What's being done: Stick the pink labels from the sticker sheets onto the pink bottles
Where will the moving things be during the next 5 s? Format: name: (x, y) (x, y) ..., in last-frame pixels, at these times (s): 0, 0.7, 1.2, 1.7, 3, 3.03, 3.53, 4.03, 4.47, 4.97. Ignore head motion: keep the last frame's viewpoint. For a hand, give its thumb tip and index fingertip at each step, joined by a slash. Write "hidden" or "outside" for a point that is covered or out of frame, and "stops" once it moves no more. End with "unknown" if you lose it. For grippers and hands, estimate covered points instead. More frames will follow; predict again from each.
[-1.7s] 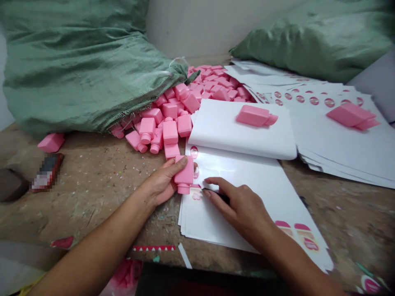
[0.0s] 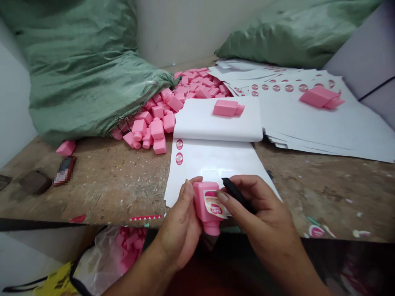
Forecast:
pink plastic bottle: (208, 207) (208, 206) (210, 206) (211, 205) (206, 208) (207, 209) (209, 216) (207, 217) (203, 215) (127, 246)
pink and cream sticker label: (214, 205) (214, 203) (215, 203) (216, 203) (208, 204) (209, 205) (209, 212) (207, 212) (203, 210) hidden
black pen-like tool: (236, 194) (235, 194) (238, 194) (239, 194) (252, 197) (248, 199) (242, 198) (242, 195) (237, 195) (240, 196)
left hand: (187, 180)/(204, 178) (190, 179)/(204, 178) (200, 183)/(206, 179) (199, 184)/(201, 175) (219, 205)/(199, 180) (221, 208)/(200, 181) (227, 232)/(202, 186) (225, 230)/(203, 187) (212, 217)/(199, 187) (135, 232)/(140, 211)
right hand: (219, 192)/(225, 188) (218, 191)/(223, 189) (220, 191)/(225, 188) (221, 190)/(227, 187) (225, 194)/(232, 195) (221, 197)/(230, 196) (218, 197)/(218, 195) (216, 195)/(211, 192) (214, 194)/(209, 193) (217, 193)/(215, 190)

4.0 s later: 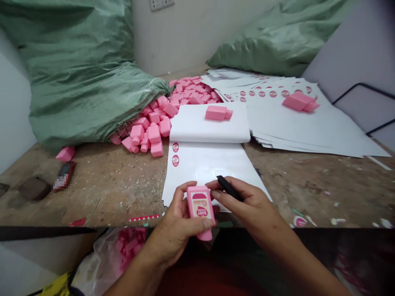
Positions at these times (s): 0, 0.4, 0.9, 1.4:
pink plastic bottle: (201, 211) (198, 210) (128, 243) hidden
left hand: (216, 220)/(197, 185) (205, 210)/(194, 185) (135, 229)/(140, 211) (167, 146)/(158, 141)

